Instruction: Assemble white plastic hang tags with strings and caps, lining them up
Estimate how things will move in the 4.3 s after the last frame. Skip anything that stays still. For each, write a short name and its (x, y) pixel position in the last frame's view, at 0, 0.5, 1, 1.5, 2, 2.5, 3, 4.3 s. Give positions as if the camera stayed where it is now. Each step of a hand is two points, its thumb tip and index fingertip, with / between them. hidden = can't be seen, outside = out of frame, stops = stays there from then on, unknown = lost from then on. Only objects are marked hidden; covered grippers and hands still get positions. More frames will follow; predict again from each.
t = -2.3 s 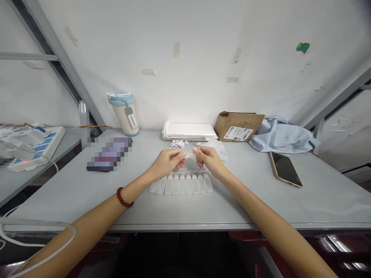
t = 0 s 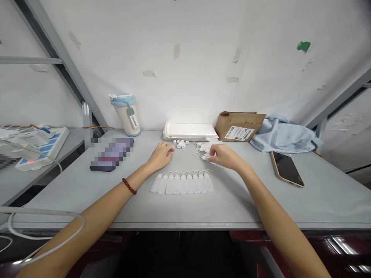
white plastic hang tag with string: (209, 183) (209, 183) (209, 184) (211, 184) (209, 168) (196, 156) (194, 157) (191, 157)
small white plastic cap: hidden (171, 151) (172, 153) (175, 152) (178, 152) (185, 153) stops
left hand: (172, 152)/(174, 152) (171, 152)/(169, 154) (174, 156)/(173, 152) (177, 154)/(176, 153) (180, 154)/(177, 152) (187, 154)/(181, 149) (187, 154)/(182, 152) (189, 158)/(183, 154)
right hand: (210, 159)/(213, 157) (208, 156)/(213, 156) (209, 178)/(219, 180) (209, 182)/(219, 184) (206, 168)/(214, 169) (195, 158)/(199, 158) (191, 160)/(194, 158) (190, 160)/(192, 157)

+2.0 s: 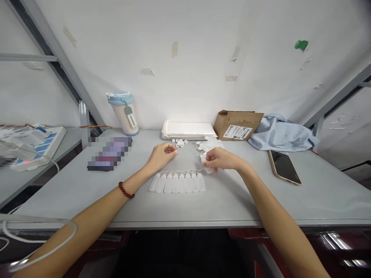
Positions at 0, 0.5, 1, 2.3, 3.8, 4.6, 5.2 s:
white plastic hang tag with string: (208, 167) (194, 155) (193, 156) stops
small white plastic cap: (176, 151) (183, 152) (184, 153) (184, 154) stops
left hand: (179, 153)/(175, 151) (186, 153)/(179, 148) (185, 153)/(180, 151) (187, 157)/(181, 153) (187, 151)/(185, 163) (189, 153)/(185, 163) (189, 156)/(189, 158)
right hand: (205, 166)/(212, 167) (193, 157)/(197, 157) (189, 159)/(193, 157) (188, 159)/(190, 156) (189, 156)/(191, 154) (189, 156)/(190, 155) (190, 150)/(198, 162)

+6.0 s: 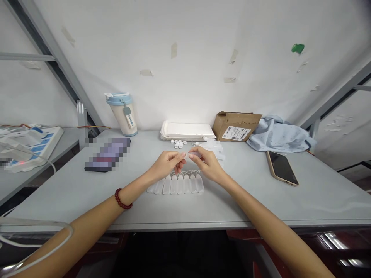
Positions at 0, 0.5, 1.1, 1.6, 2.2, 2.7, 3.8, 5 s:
white plastic hang tag with string: (188, 156) (190, 158) (188, 154) (189, 154) (189, 153) (189, 155) (209, 147) hidden
left hand: (188, 153)/(183, 165) (187, 163)/(186, 166) (186, 150)/(184, 161) (188, 157)/(186, 158) (185, 149)/(186, 163) (186, 151)/(183, 166) (171, 152)/(178, 145) (173, 153)/(182, 150)
right hand: (189, 154)/(188, 156) (194, 147)/(193, 160) (190, 154)/(188, 152) (192, 151)/(193, 160) (191, 154)/(188, 151) (191, 154)/(189, 155) (208, 146)/(205, 146) (202, 184)/(198, 185)

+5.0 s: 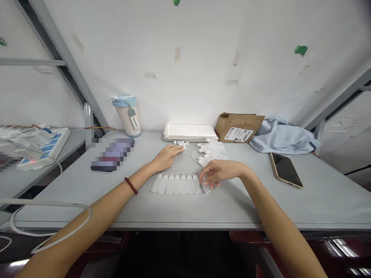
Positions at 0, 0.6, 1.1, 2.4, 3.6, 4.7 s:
white plastic hang tag with string: (206, 186) (206, 178) (198, 163) (192, 160) stops
small white plastic cap: hidden hidden (176, 154) (187, 158) stops
left hand: (175, 154)/(184, 151) (178, 157)/(186, 158) (175, 155)/(180, 152) (189, 160)/(189, 156) (192, 159)/(187, 168) (192, 162)/(192, 165)
right hand: (205, 185)/(201, 186) (203, 179)/(201, 181) (199, 166)/(198, 169) (195, 164)/(196, 167) (194, 161)/(199, 159) (194, 161)/(199, 160)

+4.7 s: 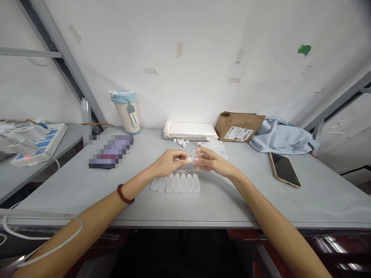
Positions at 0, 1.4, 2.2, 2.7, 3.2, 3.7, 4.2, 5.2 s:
white plastic hang tag with string: (194, 161) (192, 155) (192, 154) (192, 154) (192, 154) (192, 154) (193, 156) (203, 152)
left hand: (192, 160)/(192, 163) (188, 155)/(181, 165) (189, 153)/(186, 163) (188, 155)/(182, 165) (187, 156)/(187, 158) (188, 152)/(181, 165) (191, 157)/(185, 165) (174, 146)/(179, 139)
right hand: (195, 160)/(199, 158) (196, 153)/(195, 157) (196, 151)/(195, 154) (196, 150)/(204, 162) (195, 149)/(202, 161) (196, 151)/(194, 157) (195, 149)/(205, 162) (201, 150)/(202, 149)

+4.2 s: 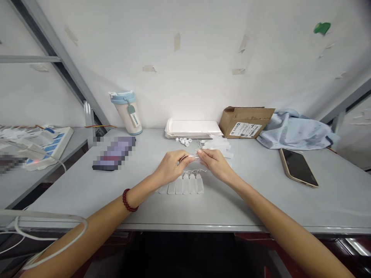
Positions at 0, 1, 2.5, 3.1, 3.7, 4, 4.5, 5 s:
white plastic hang tag with string: (196, 157) (207, 151) hidden hidden hidden hidden hidden hidden
white plastic hang tag with string: (200, 185) (200, 185) (201, 169) (194, 158) (196, 155) (193, 156) stops
small white plastic cap: hidden hidden (183, 150) (189, 156) stops
left hand: (194, 158)/(188, 166) (176, 146)/(181, 138) (185, 153)/(185, 146) (191, 158)/(192, 154) (190, 156)/(190, 152) (190, 156)/(188, 154) (190, 154)/(189, 151) (191, 153)/(191, 161)
right hand: (198, 149)/(208, 163) (205, 149)/(206, 147) (198, 167)/(208, 173) (196, 161)/(199, 168) (198, 154)/(198, 152) (195, 154)/(196, 157) (196, 149)/(203, 161) (195, 150)/(196, 157)

